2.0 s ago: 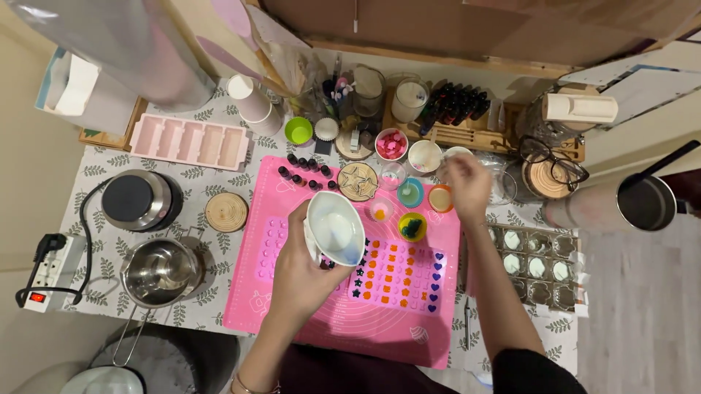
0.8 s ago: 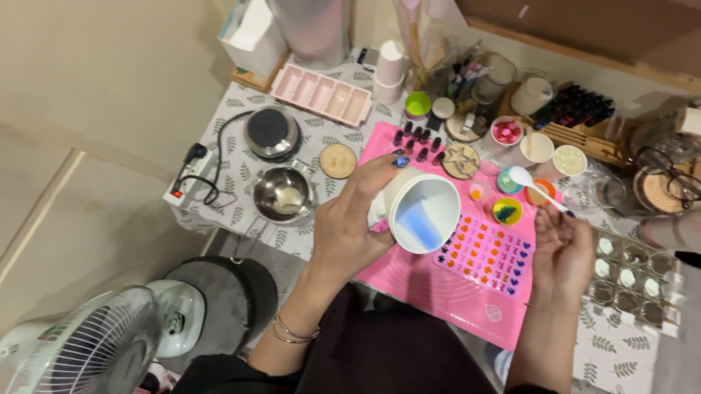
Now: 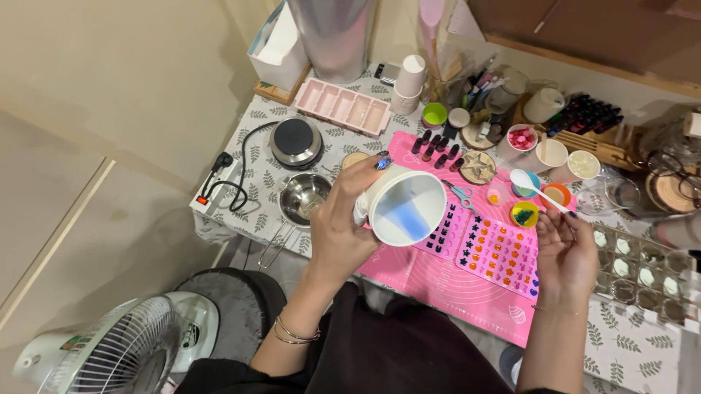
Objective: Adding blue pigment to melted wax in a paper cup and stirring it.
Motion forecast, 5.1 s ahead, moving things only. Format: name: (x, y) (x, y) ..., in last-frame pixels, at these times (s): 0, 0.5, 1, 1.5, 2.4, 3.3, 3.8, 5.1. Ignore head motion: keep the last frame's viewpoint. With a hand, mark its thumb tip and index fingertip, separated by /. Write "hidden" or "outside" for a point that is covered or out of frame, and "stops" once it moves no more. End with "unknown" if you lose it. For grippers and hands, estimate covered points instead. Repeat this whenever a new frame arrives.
white paper cup with blue-tinted wax: (405, 207) (456, 184) (466, 162) (478, 161) (394, 192) (426, 198) (431, 179) (438, 177)
white plastic spoon: (538, 192) (582, 199) (608, 175) (570, 148) hidden hidden hidden hidden
glass stirring rod: hidden hidden hidden hidden hidden (470, 199) (479, 180) (500, 210)
left hand: (400, 210)/(376, 171) (464, 206)/(431, 151) (491, 196)/(457, 150) (498, 190)/(459, 143) (428, 218)/(387, 186) (419, 210)/(424, 171) (427, 191)/(434, 154) (435, 184)/(439, 154)
right hand: (573, 217)/(566, 213) (612, 228)/(601, 224) (632, 193)/(627, 191) (559, 154)/(563, 146) (550, 59)/(547, 53) (488, 206)/(481, 198) (503, 176)/(493, 178) (524, 226)/(515, 225)

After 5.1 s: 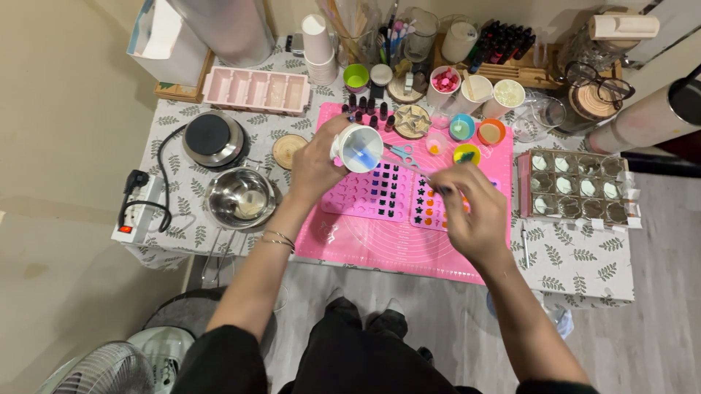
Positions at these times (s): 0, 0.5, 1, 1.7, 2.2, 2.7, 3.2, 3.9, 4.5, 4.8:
white paper cup with blue-tinted wax: (359, 149) (354, 182) (338, 209) (333, 214) (356, 171) (376, 163) (373, 160) (367, 155) stops
glass stirring rod: (414, 170) (411, 214) (399, 249) (389, 261) (419, 190) (436, 179) (423, 173) (423, 166) (423, 163) (434, 160)
left hand: (360, 157)/(350, 125) (351, 189)/(336, 161) (343, 211)/(312, 188) (333, 217)/(309, 192) (355, 180)/(332, 148) (372, 171)/(358, 140) (367, 170)/(356, 133) (366, 165)/(349, 130) stops
right hand: (440, 181)/(433, 182) (468, 225)/(458, 227) (455, 271)/(445, 265) (447, 282)/(436, 279) (484, 182)/(471, 190) (493, 178)/(478, 186) (465, 171)/(459, 182) (476, 160)/(461, 174) (480, 164)/(465, 180) (490, 157)/(477, 168)

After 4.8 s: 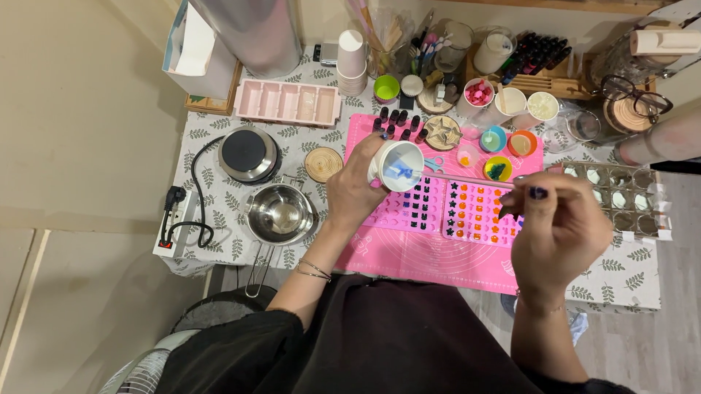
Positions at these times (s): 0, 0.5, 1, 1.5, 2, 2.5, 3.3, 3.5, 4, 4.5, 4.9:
glass stirring rod: (476, 181) (502, 174) (485, 181) (469, 175) (472, 182) (461, 179) (456, 173) (458, 179) (443, 174) (463, 179) (462, 171)
left hand: (391, 178)/(379, 142) (397, 182)/(382, 144) (396, 184)/(381, 141) (399, 181)/(383, 142) (399, 180)/(385, 142) (404, 180)/(385, 141) stops
right hand: (540, 181)/(523, 190) (601, 165)/(582, 182) (576, 172)/(556, 185) (517, 181)/(500, 185) (530, 177)/(511, 188) (522, 167)/(507, 176) (495, 167)/(481, 182) (517, 165)/(499, 180) (479, 166)/(469, 178) (518, 164)/(499, 179) (522, 166)/(502, 179)

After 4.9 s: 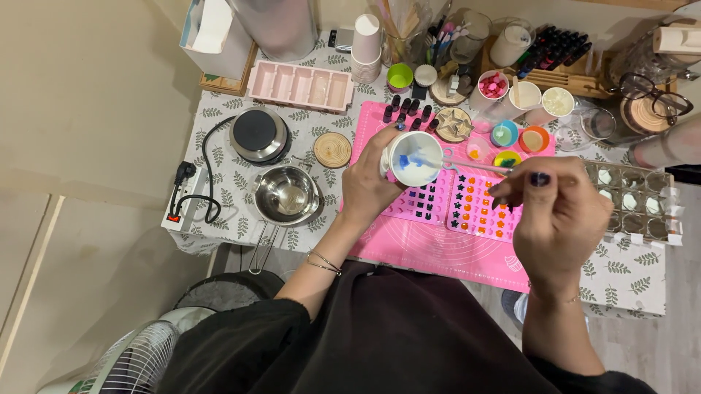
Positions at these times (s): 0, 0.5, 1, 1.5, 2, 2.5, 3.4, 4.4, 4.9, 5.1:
white paper cup with blue-tinted wax: (414, 159) (414, 159) (420, 159) (424, 160) stops
glass stirring rod: (478, 165) (465, 171) (485, 177) (466, 176) (483, 177) (465, 181) (458, 182) (454, 181) (443, 188) (454, 182)
right hand: (542, 162)/(519, 175) (518, 157)/(503, 168) (556, 184)/(534, 189) (517, 175)/(504, 183) (544, 191)/(527, 189) (499, 189)/(486, 194) (485, 194)/(477, 200) (465, 203)/(466, 207) (457, 204)/(456, 210) (472, 204)/(470, 212)

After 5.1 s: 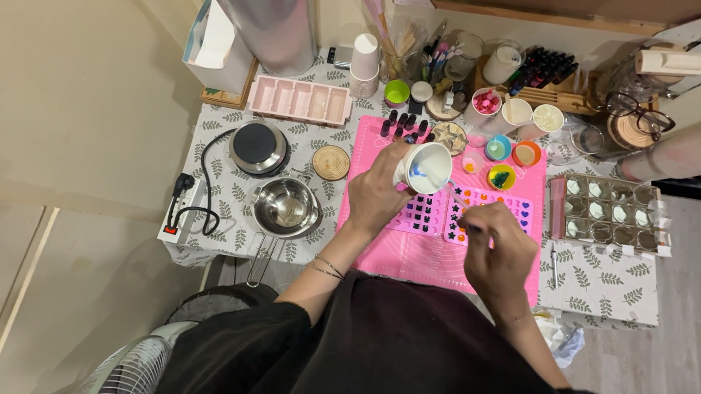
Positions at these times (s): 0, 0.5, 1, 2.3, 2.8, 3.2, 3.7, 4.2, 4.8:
white paper cup with blue-tinted wax: (426, 169) (425, 172) (424, 172) (430, 167) (391, 164) (368, 163) (352, 159) (358, 155) (427, 158)
glass stirring rod: (453, 190) (472, 190) (454, 198) (635, 177) (535, 139) (443, 71) (455, 38) hidden hidden
left hand: (428, 185)/(407, 148) (418, 183)/(406, 147) (421, 183)/(406, 149) (432, 185)/(417, 146) (403, 179)/(372, 151) (382, 173)/(349, 151) (364, 169)/(332, 147) (365, 165)/(334, 137) (431, 173)/(413, 132)
right hand: (471, 212)/(469, 220) (512, 208)/(494, 214) (488, 203)/(478, 212) (696, 247)/(678, 228) (589, 145)/(575, 146) (468, 54)/(457, 61) (499, 0)/(487, 12) (439, 23)/(440, 20) (505, 188)/(506, 187)

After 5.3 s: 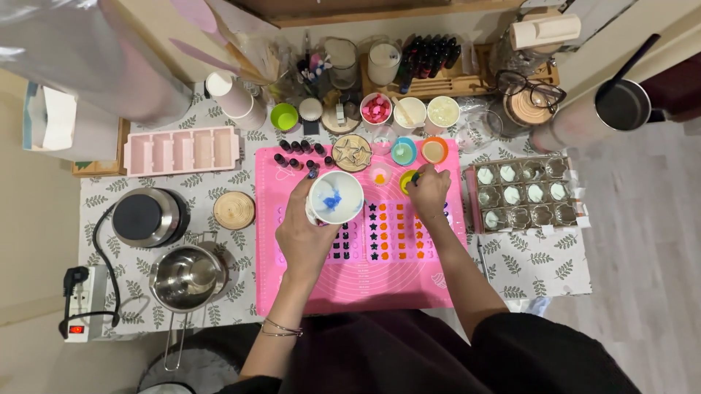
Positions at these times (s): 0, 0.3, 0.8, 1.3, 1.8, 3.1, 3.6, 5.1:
white paper cup with blue-tinted wax: (335, 198) (333, 197) (327, 199) (321, 198) (322, 198) (309, 213) (306, 218) (569, 324)
dark green wax piece: (415, 180) (416, 177) hidden hidden hidden hidden hidden (560, 380)
small orange wax piece: (379, 178) (379, 178) (379, 178) (382, 174) hidden hidden hidden (567, 367)
small translucent pink cup: (380, 175) (380, 175) (380, 175) (384, 170) (381, 170) (373, 201) (382, 182) (497, 217)
left hand: (348, 211)/(312, 182) (345, 210)/(307, 181) (340, 212)/(300, 183) (334, 211)/(295, 182) (335, 211)/(296, 181) (324, 224)/(283, 199) (323, 228)/(281, 202) (555, 325)/(584, 298)
right hand: (409, 184)/(419, 172) (420, 175)/(423, 168) (388, 171)/(386, 167) (385, 179)/(387, 172) (386, 170)/(393, 165) (383, 185)/(383, 182) (390, 169)/(394, 168) (543, 363)/(536, 348)

